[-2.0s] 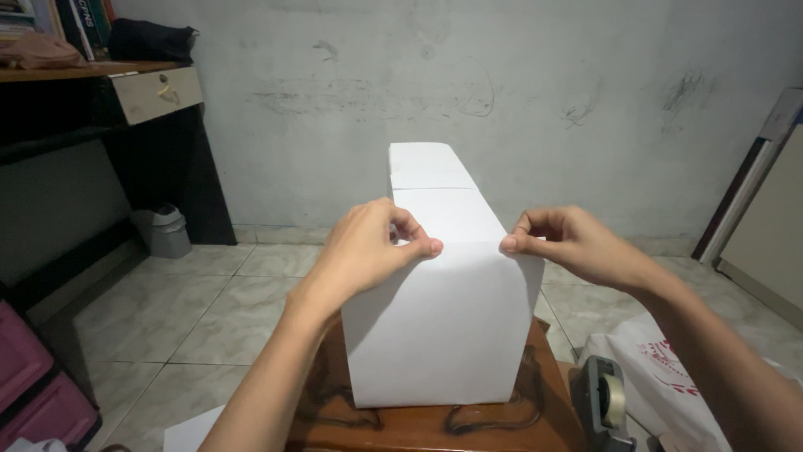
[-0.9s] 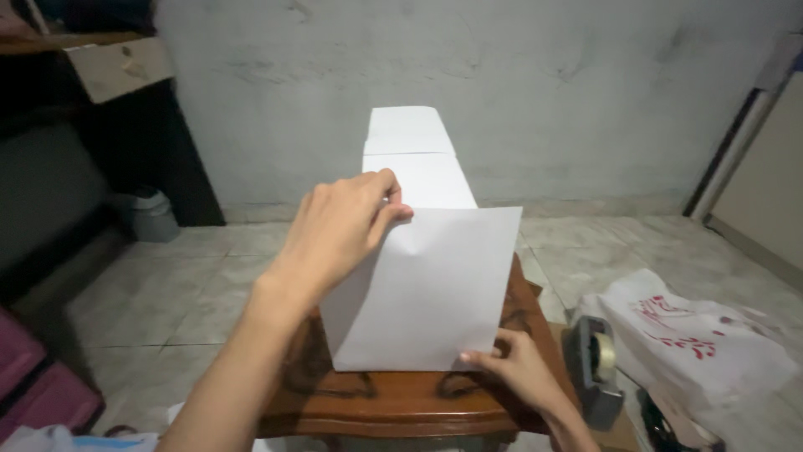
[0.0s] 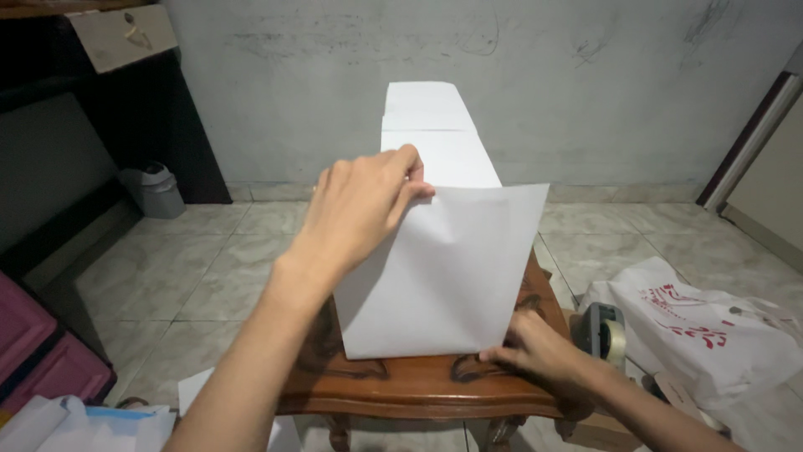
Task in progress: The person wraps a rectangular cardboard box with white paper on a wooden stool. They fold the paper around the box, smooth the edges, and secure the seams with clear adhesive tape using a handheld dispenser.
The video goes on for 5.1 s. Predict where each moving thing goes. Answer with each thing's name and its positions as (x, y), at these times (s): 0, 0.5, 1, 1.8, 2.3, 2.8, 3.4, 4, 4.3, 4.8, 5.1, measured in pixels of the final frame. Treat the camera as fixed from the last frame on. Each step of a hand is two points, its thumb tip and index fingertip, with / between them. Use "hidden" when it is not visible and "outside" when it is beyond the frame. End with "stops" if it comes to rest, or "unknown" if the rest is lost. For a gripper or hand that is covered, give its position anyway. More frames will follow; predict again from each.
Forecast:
white paper sheet: (434, 270) (436, 281) (425, 275) (431, 272) (432, 275) (430, 274) (429, 276) (424, 268) (421, 267) (418, 272) (420, 275)
left hand: (435, 186)/(407, 184) (437, 192)/(407, 188) (422, 201)/(395, 187) (404, 195)/(381, 198) (401, 190)/(382, 196) (376, 175)/(351, 168) (457, 219)/(447, 201) (469, 223)/(452, 184) (467, 223)/(452, 188) (463, 218)/(444, 194) (427, 210)/(412, 188)
right hand: (482, 359)/(482, 346) (567, 248)/(545, 243) (475, 205)/(478, 190) (471, 203)/(493, 200) (470, 195)/(491, 188) (467, 191)/(502, 192) (475, 185)/(475, 174) (502, 209)/(490, 178) (504, 200)/(501, 176) (480, 218)/(471, 197) (487, 219)/(474, 196)

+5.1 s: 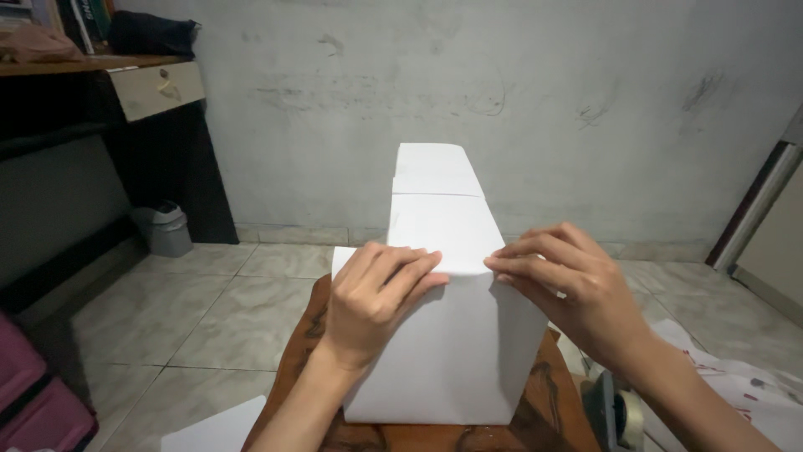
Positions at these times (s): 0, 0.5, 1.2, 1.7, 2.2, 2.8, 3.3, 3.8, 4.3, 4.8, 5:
white paper sheet: (439, 342) (439, 329) (440, 323) (440, 330) (438, 328) (433, 326) (433, 325) (432, 323) stops
left hand: (447, 277)/(434, 256) (485, 273)/(482, 248) (551, 308)/(505, 240) (560, 319)/(512, 250) (560, 322)/(512, 250) (558, 322)/(508, 247) (562, 324)/(510, 246) (562, 326)/(509, 248) (562, 324)/(510, 246) (563, 324)/(512, 246) (565, 327)/(516, 249)
right hand: (504, 286)/(492, 265) (503, 270)/(499, 252) outside (632, 447)/(662, 451) outside/(646, 441) (646, 441)/outside outside outside outside outside outside

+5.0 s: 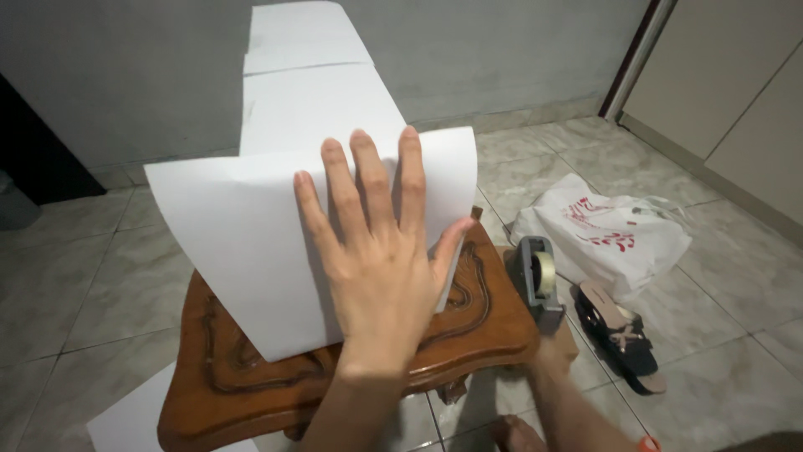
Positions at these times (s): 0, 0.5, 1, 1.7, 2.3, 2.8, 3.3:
white paper sheet: (316, 246) (327, 253) (313, 260) (302, 268) (306, 266) (302, 271) (300, 270)
piece of clear adhesive tape: hidden hidden (358, 119) (317, 151) (310, 157) (300, 160) (314, 170)
left hand: (476, 219)/(406, 135) (393, 207)/(378, 153) (333, 187)/(326, 165) (303, 194)/(280, 187) (302, 197)/(285, 184) (299, 197)/(282, 185) (297, 197)/(276, 187)
right hand: (558, 317)/(549, 321) (561, 231)/(557, 233) (364, 95)/(351, 96) (320, 129)/(331, 149) (312, 144)/(319, 148) (309, 153)/(318, 151) (318, 166)/(326, 122)

